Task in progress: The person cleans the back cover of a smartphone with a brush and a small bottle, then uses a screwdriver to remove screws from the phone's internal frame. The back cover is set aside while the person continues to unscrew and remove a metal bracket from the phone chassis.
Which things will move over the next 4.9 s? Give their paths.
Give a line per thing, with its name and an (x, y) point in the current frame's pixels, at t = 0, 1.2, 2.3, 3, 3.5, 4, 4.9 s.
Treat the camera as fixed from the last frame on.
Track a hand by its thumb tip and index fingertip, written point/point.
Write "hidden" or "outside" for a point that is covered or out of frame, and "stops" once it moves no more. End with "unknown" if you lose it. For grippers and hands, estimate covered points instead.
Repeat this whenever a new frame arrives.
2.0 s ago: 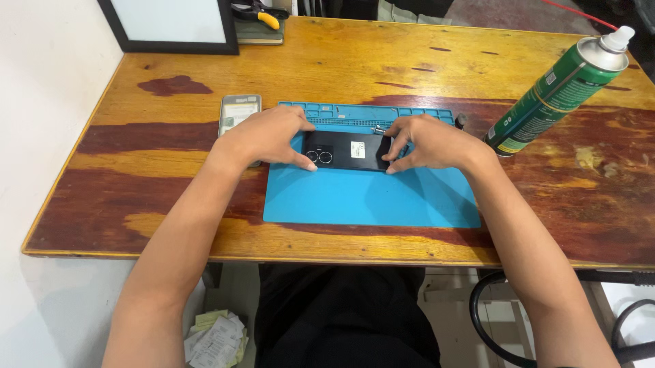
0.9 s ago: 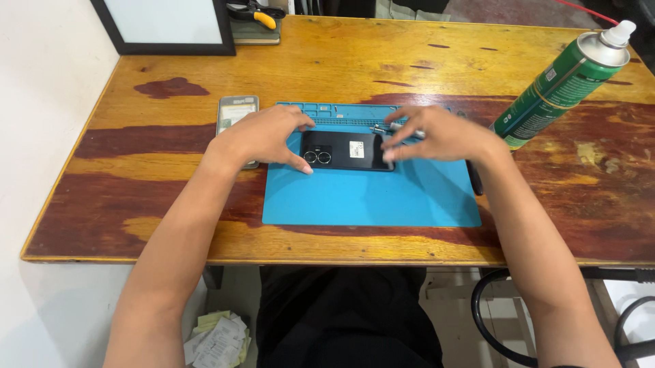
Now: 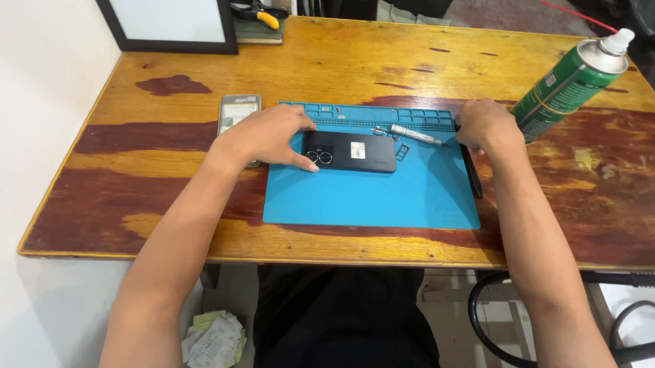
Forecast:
small black cleaning brush: (469, 160) (366, 143) (349, 140) (386, 141) (403, 142) (375, 144) (375, 167)
left hand: (311, 173)/(310, 128) (312, 175)/(313, 129) (314, 178)/(308, 121) (314, 178)/(308, 126) (311, 176)/(325, 132) (313, 178)/(318, 132) (314, 176)/(319, 131)
right hand: (472, 139)/(473, 142) (365, 142)/(348, 129) (352, 145)/(334, 134) (379, 142)/(362, 135) (394, 146)/(380, 140) (371, 150)/(353, 138) (365, 173)/(340, 166)

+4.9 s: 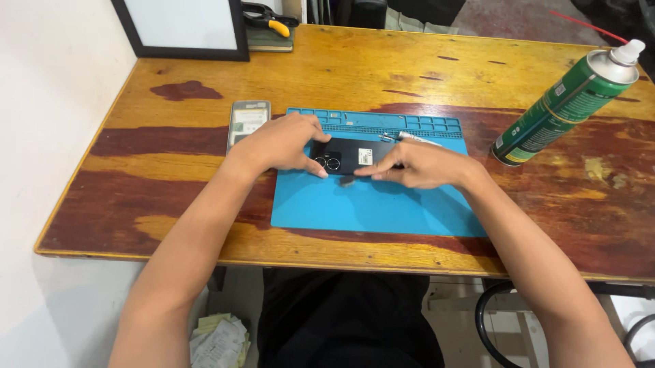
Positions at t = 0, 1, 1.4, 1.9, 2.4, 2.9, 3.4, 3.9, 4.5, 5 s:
small black cleaning brush: (382, 173) (404, 162) (405, 135) (403, 144) (393, 149) (396, 134) (409, 130) (411, 139) (414, 144) (423, 149)
right hand: (372, 179)/(347, 171) (394, 176)/(379, 170) (394, 131)/(420, 154) (392, 147)/(420, 166) (380, 150)/(407, 164) (381, 138)/(399, 144) (397, 131)/(420, 141) (395, 142)/(425, 155) (404, 151)/(431, 159) (414, 152)/(434, 159)

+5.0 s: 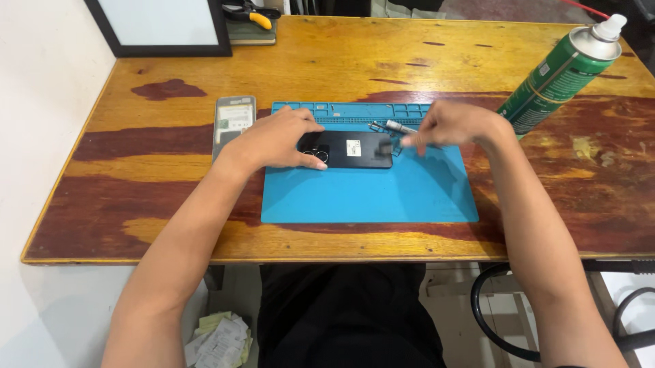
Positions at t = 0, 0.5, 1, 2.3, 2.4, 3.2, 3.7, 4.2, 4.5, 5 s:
black phone back cover: (346, 149) (345, 148) (346, 151) (334, 89) (327, 97) (339, 125) (341, 132) (342, 135) (342, 137) (346, 142)
small black cleaning brush: (413, 142) (422, 151) (386, 126) (389, 96) (373, 111) (386, 130) (379, 127) (381, 128) (383, 108) (385, 107)
left hand: (321, 172)/(319, 130) (321, 171)/(318, 129) (318, 172)/(318, 127) (332, 102)/(335, 98) (328, 100)/(334, 97) (336, 125)/(340, 123) (339, 131)/(342, 128) (341, 136)/(344, 133) (340, 137)/(345, 132) (343, 143)/(349, 136)
right hand: (405, 146)/(425, 153) (413, 157)/(434, 161) (377, 151)/(382, 133) (375, 104)/(381, 112) (363, 117)/(372, 123) (381, 127)/(400, 131) (376, 124)/(394, 128) (374, 121)/(393, 127) (373, 118)/(392, 125) (377, 112)/(395, 119)

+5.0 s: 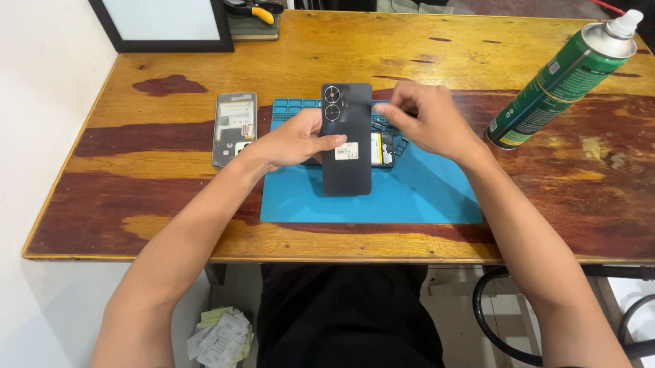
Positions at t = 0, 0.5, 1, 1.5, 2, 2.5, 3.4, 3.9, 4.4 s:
black phone back cover: (347, 139) (290, 105) (314, 130) (315, 133) (307, 126) (314, 128) (311, 129) (305, 106) (306, 104)
small black cleaning brush: (387, 103) (391, 88) (386, 96) (377, 109) (377, 107) (369, 136) (374, 101) (416, 72) (391, 90)
left hand: (344, 139)/(350, 133) (282, 62)/(308, 86) (318, 92)/(344, 97) (323, 92)/(338, 99) (314, 85)/(327, 94) (324, 88)/(335, 98) (319, 91)/(333, 100) (298, 66)/(313, 77) (304, 75)/(312, 77)
right hand: (379, 108)/(397, 116) (390, 90)/(395, 96) (385, 96)/(393, 99) (374, 113)/(393, 118) (371, 114)/(389, 116) (363, 133)/(381, 133) (370, 109)/(390, 110) (409, 75)/(430, 82) (390, 94)/(403, 96)

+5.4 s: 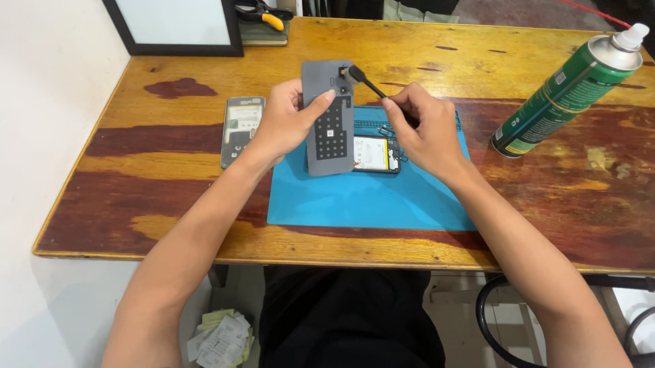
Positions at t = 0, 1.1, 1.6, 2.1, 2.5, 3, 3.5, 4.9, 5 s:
black phone back cover: (329, 119) (331, 115) (340, 127) (331, 120) (327, 112) (323, 106) (305, 120) (335, 123) (337, 125)
small black cleaning brush: (387, 100) (409, 102) (370, 109) (368, 104) (392, 91) (370, 105) (360, 111) (406, 129) (402, 129)
left hand: (331, 95)/(335, 95) (332, 92)/(338, 85) (341, 105)/(353, 98) (331, 96)/(341, 89) (324, 87)/(332, 82) (310, 75)/(323, 77) (296, 64)/(334, 94) (322, 85)/(332, 89) (324, 91)/(328, 85)
right hand: (386, 105)/(394, 110) (394, 106)/(402, 107) (386, 107)/(399, 109) (388, 101)/(404, 103) (407, 85)/(420, 90) (394, 98)/(406, 100) (388, 103)/(396, 103) (418, 122)/(428, 118) (416, 126)/(427, 122)

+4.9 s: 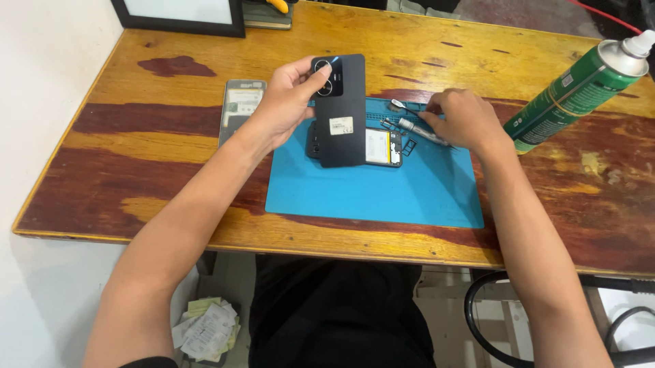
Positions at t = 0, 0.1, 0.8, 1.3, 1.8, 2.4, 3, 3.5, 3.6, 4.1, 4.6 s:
black phone back cover: (340, 110) (341, 113) (343, 113) (345, 119) (344, 119) (342, 122) (356, 149) (326, 160) (324, 160) (320, 162) (318, 160)
silver precision screwdriver: (425, 133) (425, 133) (422, 122) (425, 102) (423, 101) (428, 84) (424, 119) (429, 115) (430, 114) (429, 116) (421, 119)
left hand: (328, 70)/(338, 75) (329, 76)/(334, 71) (337, 83)/(338, 74) (328, 68)/(344, 72) (325, 67)/(344, 71) (348, 87)/(346, 76) (361, 105)/(364, 97) (364, 116)/(366, 112) (364, 117)/(365, 113) (364, 125)/(364, 121) (362, 126)/(362, 122)
right hand: (422, 114)/(432, 111) (421, 118)/(431, 114) (422, 136)/(428, 120) (418, 110)/(424, 96) (417, 110)/(421, 95) (399, 93)/(411, 67) (384, 122)/(390, 91) (383, 120)/(381, 108) (384, 120)/(381, 109) (385, 127)/(380, 114) (383, 134)/(377, 121)

